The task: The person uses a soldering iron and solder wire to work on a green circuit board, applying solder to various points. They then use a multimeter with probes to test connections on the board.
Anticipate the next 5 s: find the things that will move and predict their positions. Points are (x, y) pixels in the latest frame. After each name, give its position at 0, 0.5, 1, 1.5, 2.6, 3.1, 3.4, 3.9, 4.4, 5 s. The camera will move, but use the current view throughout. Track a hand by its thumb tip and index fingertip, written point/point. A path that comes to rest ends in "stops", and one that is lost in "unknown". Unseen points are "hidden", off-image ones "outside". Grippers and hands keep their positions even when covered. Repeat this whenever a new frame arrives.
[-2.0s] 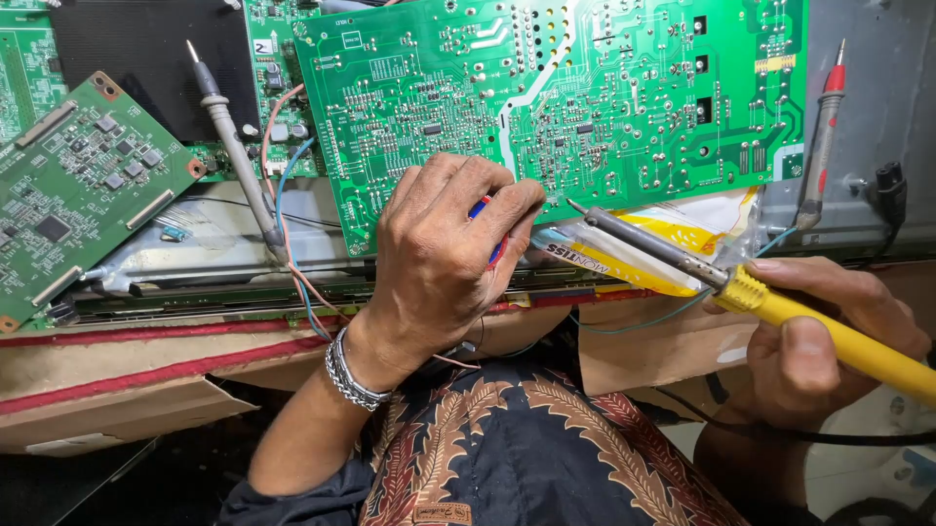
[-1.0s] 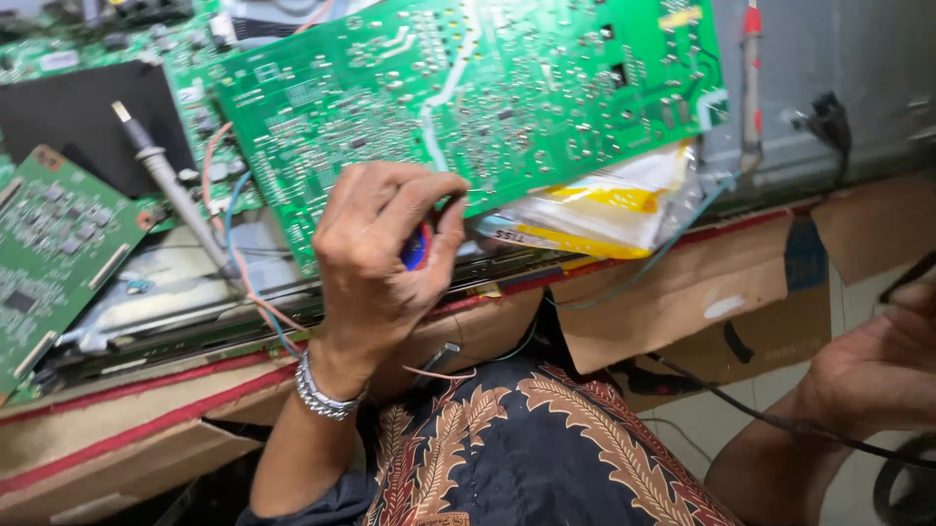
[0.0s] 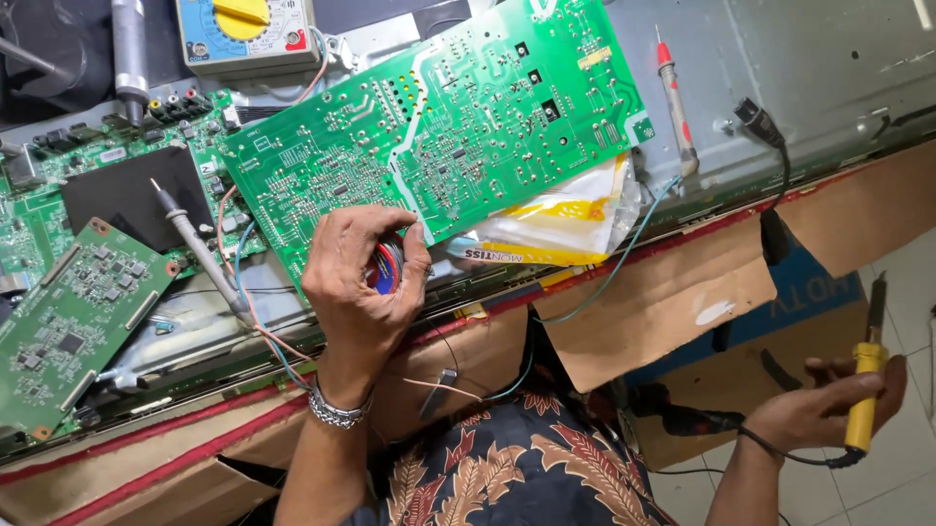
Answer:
yellow-handled soldering iron: (869, 365) (753, 234) (649, 205) (661, 263) (683, 158) (705, 136) (682, 133) stops
red and blue solder wire spool: (385, 267) (378, 264) (408, 293) (509, 305) (440, 230) (386, 219) (394, 217) (391, 217) (365, 215) (347, 217)
left hand: (413, 225)/(410, 224) (409, 220)/(400, 219) (452, 256)/(447, 246) (554, 275)/(561, 252) (494, 188)/(484, 187) (424, 175)/(415, 178) (424, 178)/(414, 180) (418, 176)/(411, 181) (393, 170)/(388, 173) (380, 171)/(373, 172)
right hand: (875, 382)/(899, 362) (705, 298)/(723, 280) (567, 264)/(626, 259) (613, 319)/(637, 321) (619, 210)/(662, 212) (686, 180)/(736, 128) (666, 170)/(702, 129) (664, 175)/(674, 153) stops

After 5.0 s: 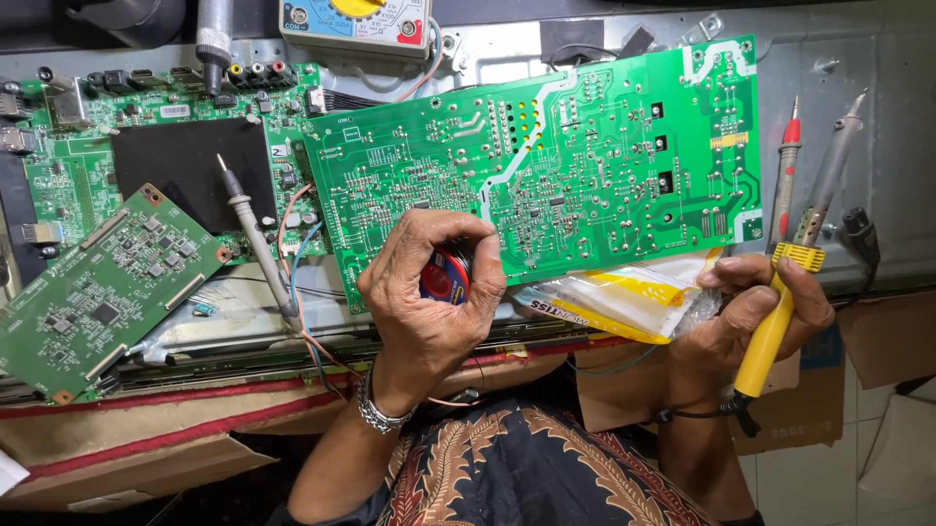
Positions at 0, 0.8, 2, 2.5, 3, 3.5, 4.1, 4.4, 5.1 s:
yellow-handled soldering iron: (799, 257) (798, 258) (804, 175) (821, 188) (819, 187) (826, 195) (747, 378) (743, 380) (839, 275)
red and blue solder wire spool: (445, 278) (455, 275) (442, 281) (433, 290) (420, 288) (348, 321) (328, 177) (343, 171) (373, 170)
large green circuit board with white stripe: (534, 175) (534, 175) (534, 173) (541, 172) (540, 169) (554, 183) (550, 217) (545, 221) (538, 214)
left hand: (491, 234)/(484, 236) (499, 232)/(492, 237) (490, 238)/(486, 240) (475, 254)/(468, 252) (464, 257)/(455, 250) (363, 270)/(359, 262) (363, 113)/(362, 116) (382, 112)/(380, 113) (413, 127)/(405, 137)
right hand: (769, 292)/(784, 270) (769, 291)/(783, 269) (713, 213)/(790, 170) (727, 229)/(802, 220) (728, 230)/(800, 222) (734, 229)/(805, 227) (679, 389)/(729, 403) (703, 393)/(724, 404) (794, 302)/(819, 294)

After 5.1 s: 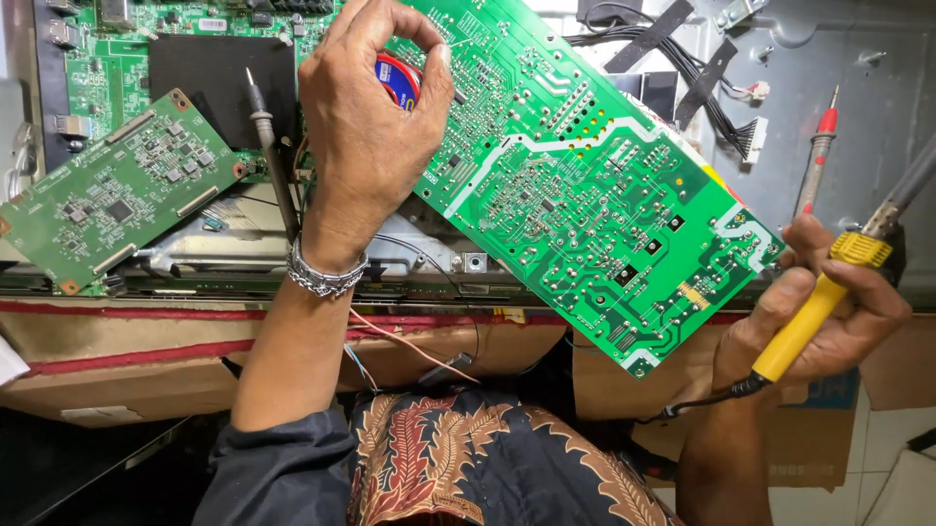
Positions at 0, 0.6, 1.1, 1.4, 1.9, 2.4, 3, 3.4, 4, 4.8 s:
yellow-handled soldering iron: (858, 253) (831, 222) stops
left hand: (436, 44)/(427, 52) (436, 61)/(430, 56) stops
right hand: (808, 280)/(834, 271) (794, 251)/(816, 245) (795, 249)/(808, 244) stops

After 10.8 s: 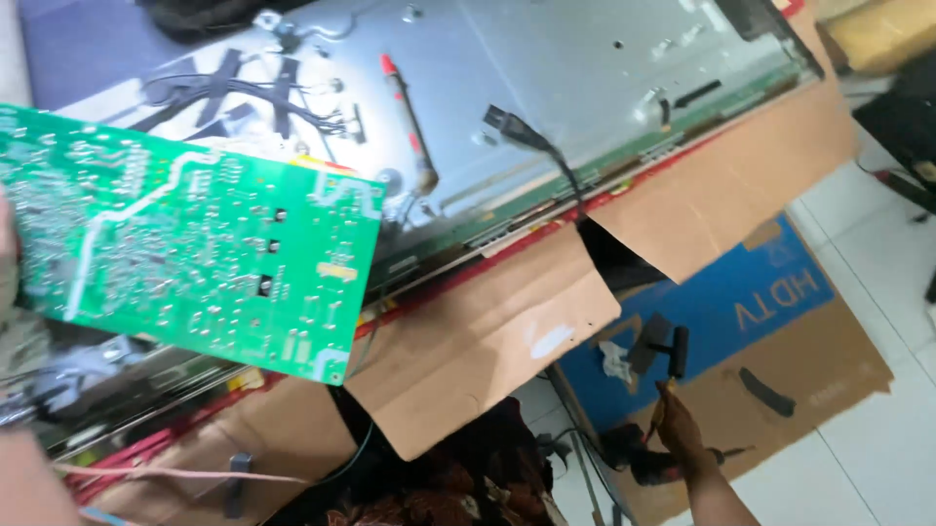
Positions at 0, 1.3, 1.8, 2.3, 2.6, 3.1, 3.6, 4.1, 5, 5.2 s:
large green circuit board with white stripe: (183, 245) (73, 233) (26, 235) (19, 233) outside outside (7, 242) (4, 243) (14, 240) (12, 239)
red-tipped multimeter probe: (408, 120) (582, 163) (305, 212) (283, 242) (282, 248) (279, 236) (283, 234) (278, 232) (284, 227) (287, 234)
left hand: outside/(1, 210) outside outside outside outside outside stops
right hand: (660, 413)/(659, 378) (515, 140)/(510, 143) (114, 217)/(132, 196) (70, 254)/(91, 245) (73, 263)/(88, 256) (69, 256)/(95, 256) (76, 253)/(92, 256) (74, 253)/(91, 257) (82, 248)/(93, 251) (87, 251)/(94, 254)

